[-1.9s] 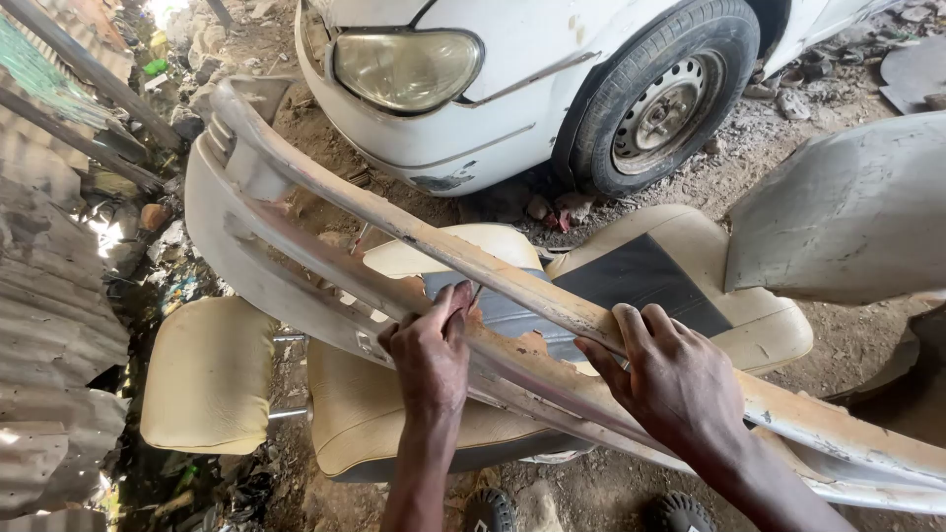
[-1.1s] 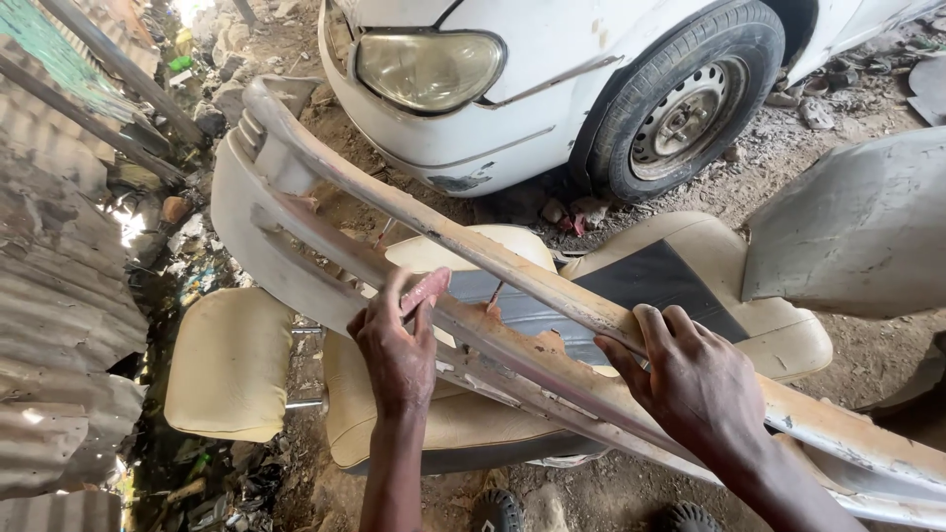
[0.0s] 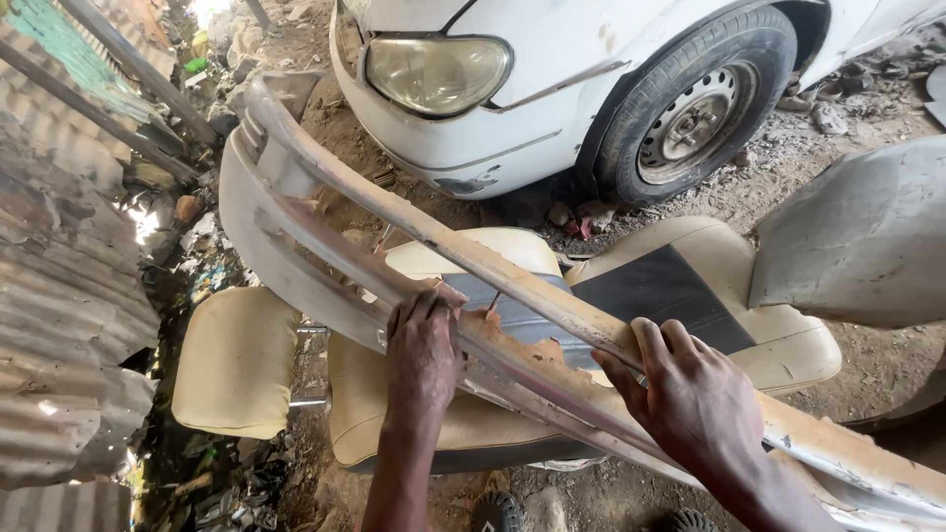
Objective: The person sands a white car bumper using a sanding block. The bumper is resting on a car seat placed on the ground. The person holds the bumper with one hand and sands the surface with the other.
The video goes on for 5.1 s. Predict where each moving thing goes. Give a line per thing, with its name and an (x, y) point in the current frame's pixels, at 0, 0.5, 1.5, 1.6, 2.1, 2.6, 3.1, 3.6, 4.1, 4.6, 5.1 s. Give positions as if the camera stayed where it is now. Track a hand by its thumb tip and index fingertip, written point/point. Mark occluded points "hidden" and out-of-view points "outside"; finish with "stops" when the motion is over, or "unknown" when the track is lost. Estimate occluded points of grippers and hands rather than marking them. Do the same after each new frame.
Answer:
reddish-brown sanding block: (446, 296) (420, 279) (418, 278) (440, 289) (431, 284) (434, 291) (428, 282) (443, 289) (437, 288) (407, 277) (379, 270)
left hand: (451, 316)/(456, 304) (422, 292)/(420, 277) (417, 296)/(417, 282) (448, 308)/(451, 305) (439, 302)/(446, 294) (438, 301)/(451, 301) (419, 308)/(441, 285) (439, 306)/(456, 296) (439, 306)/(447, 293) (408, 306)/(407, 279) (381, 297)/(375, 274)
right hand: (600, 359)/(639, 351) (601, 359)/(639, 349) (599, 356)/(639, 351) (599, 358)/(640, 355) (598, 358)/(638, 350) (610, 365)/(596, 352) (592, 352)/(631, 348) (592, 351)/(630, 345) (589, 351)/(628, 344) (591, 351)/(630, 345) (598, 352)/(639, 344)

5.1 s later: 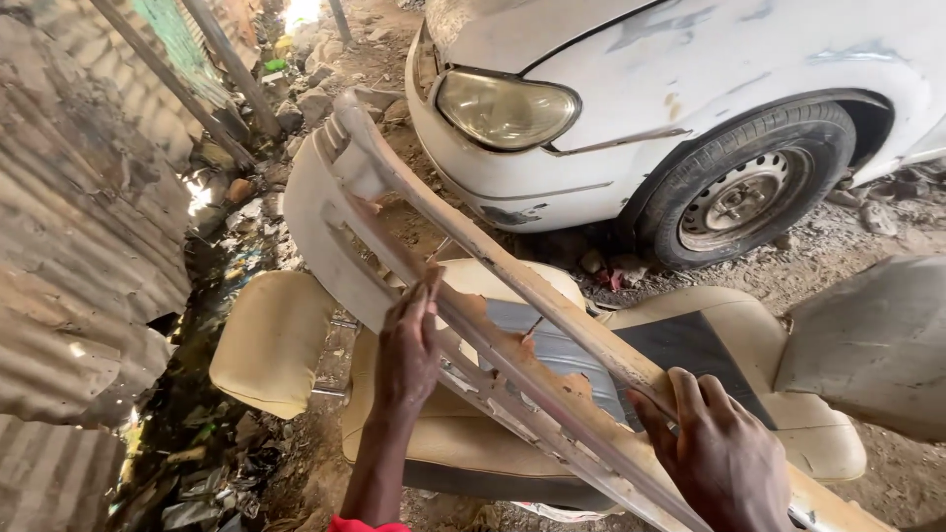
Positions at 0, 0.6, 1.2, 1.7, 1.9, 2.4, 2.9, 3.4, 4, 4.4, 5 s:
reddish-brown sanding block: (432, 281) (418, 290) (418, 292) (413, 302) (419, 304) (458, 307) (477, 321) (490, 322) (488, 315) (483, 310) (476, 311)
left hand: (430, 307)/(426, 284) (396, 296)/(407, 287) (402, 309)/(412, 298) (395, 307)/(405, 300) (400, 302)/(409, 302) (448, 326)/(446, 312) (479, 362)/(491, 316) (498, 342)/(491, 346) (495, 332)/(507, 324) (494, 332)/(501, 311) (481, 330)/(494, 314)

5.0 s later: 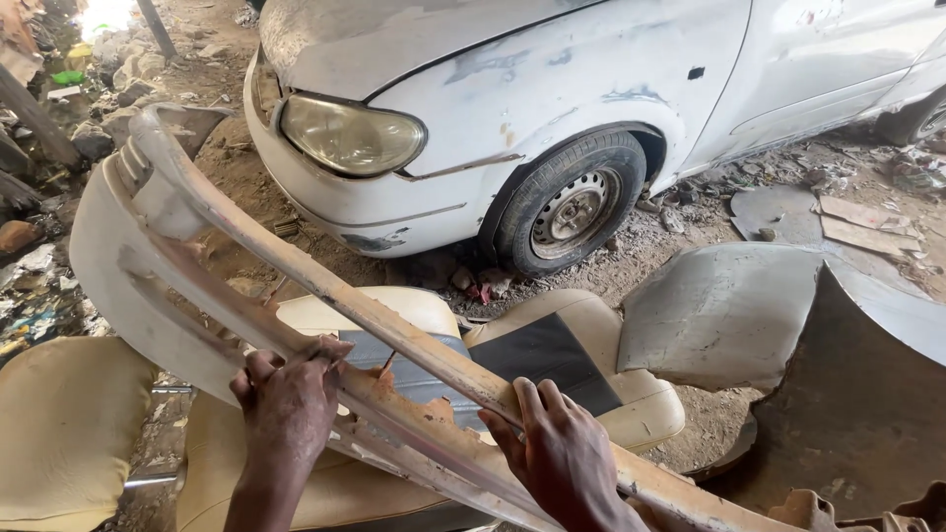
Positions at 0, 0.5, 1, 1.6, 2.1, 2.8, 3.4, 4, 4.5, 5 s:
reddish-brown sanding block: (330, 350) (321, 343) (351, 350) (316, 336) (283, 327) (274, 319) (273, 315) (280, 312) (277, 312) (271, 313)
left hand: (337, 369)/(350, 349) (332, 364)/(325, 358) (343, 381)/(368, 344) (327, 345)/(344, 338) (280, 351)/(268, 362) (266, 334)/(265, 335) (269, 326)/(290, 323) (275, 320)/(296, 320) (256, 326)/(276, 318) (257, 326)/(271, 320)

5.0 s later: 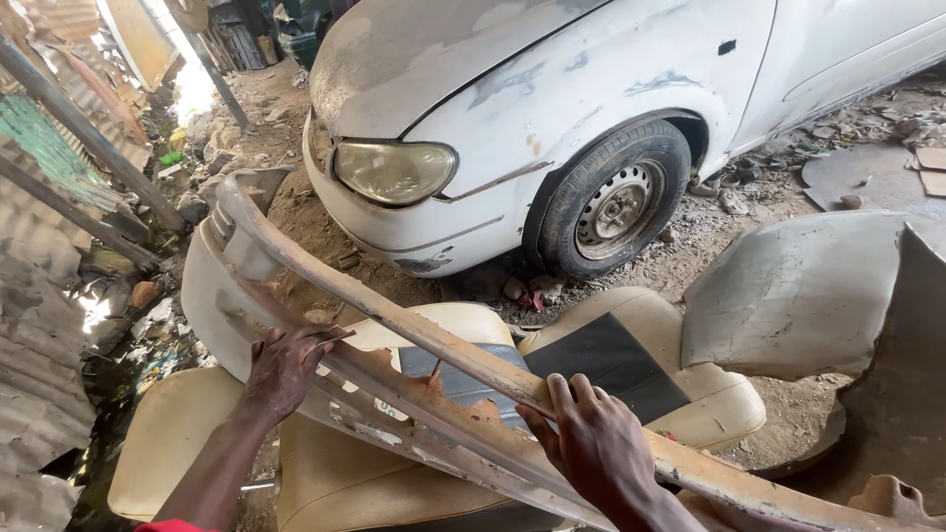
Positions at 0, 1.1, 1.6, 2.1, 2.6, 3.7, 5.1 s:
reddish-brown sanding block: (333, 334) (333, 337) (337, 341) (345, 348) (342, 331) (318, 342) (337, 344)
left hand: (322, 346)/(334, 341) (322, 351)/(330, 352) (324, 353)/(337, 351) (339, 356)/(344, 358) (337, 339)/(347, 339) (317, 341)/(319, 357) (317, 352)/(327, 355)

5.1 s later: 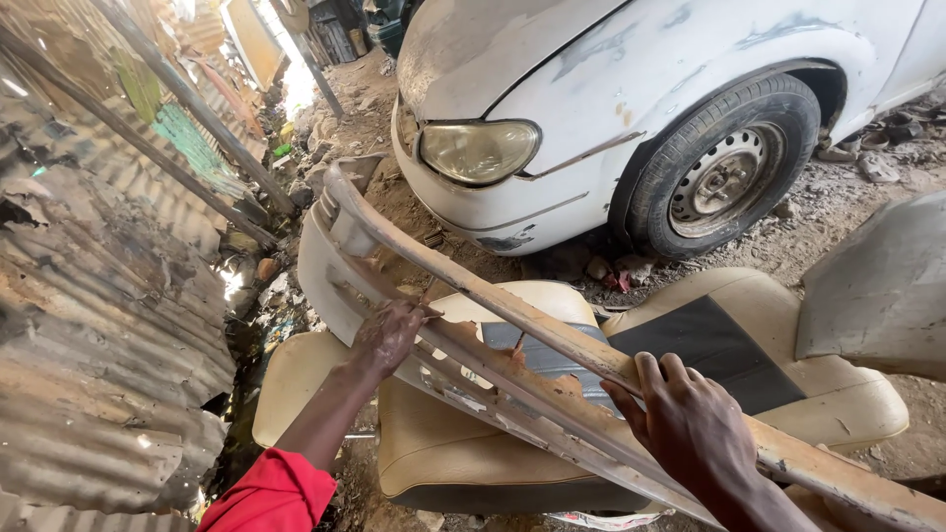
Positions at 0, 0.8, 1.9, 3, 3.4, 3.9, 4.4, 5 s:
reddish-brown sanding block: (426, 313) (433, 315) (457, 337) (466, 340) (479, 345) (493, 358) stops
left hand: (409, 320)/(417, 323) (416, 326)/(434, 324) (452, 352)/(446, 366) (455, 366)/(478, 331) (480, 375)/(478, 336) (519, 406)/(477, 358) (514, 369)/(480, 354) (526, 387)/(482, 355)
right hand: (609, 393)/(645, 383) (608, 393)/(648, 386) (608, 393)/(647, 388) (612, 382)/(648, 379) (617, 378)/(651, 378) (614, 367)/(644, 363) stops

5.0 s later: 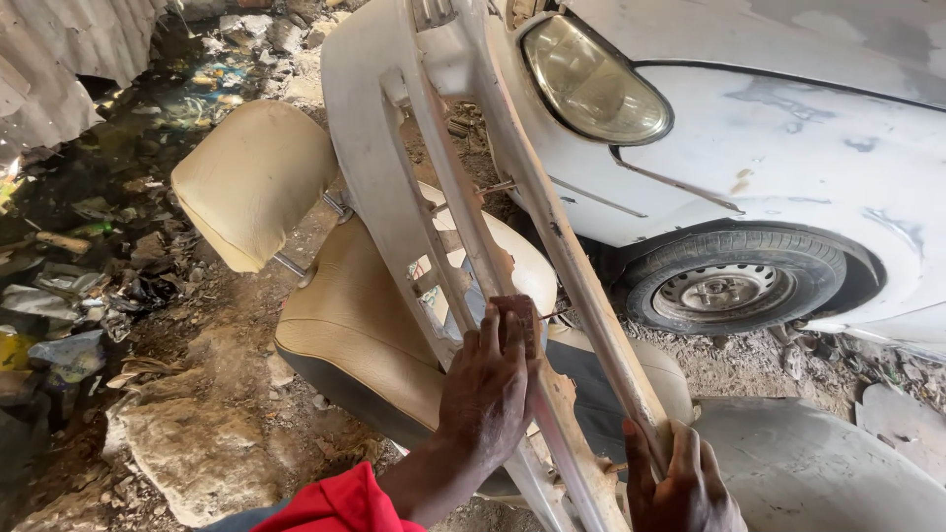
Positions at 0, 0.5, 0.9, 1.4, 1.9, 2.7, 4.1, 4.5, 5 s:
reddish-brown sanding block: (514, 318) (510, 304) (494, 281) (497, 270) (508, 299) (505, 285) (499, 262) (513, 287) (481, 251)
left hand: (529, 373)/(510, 311) (498, 334)/(506, 289) (484, 315)/(498, 268) (488, 324)/(498, 266) (494, 356)/(507, 298) (486, 344)/(502, 281) (488, 306)/(511, 256) (487, 330)/(514, 275) (474, 300)/(481, 247)
right hand: (631, 428)/(661, 434) (629, 425)/(657, 442) (628, 424)/(657, 443) (629, 427)/(658, 444) (629, 426)/(659, 445) (628, 425)/(655, 444) (631, 431)/(660, 454) stops

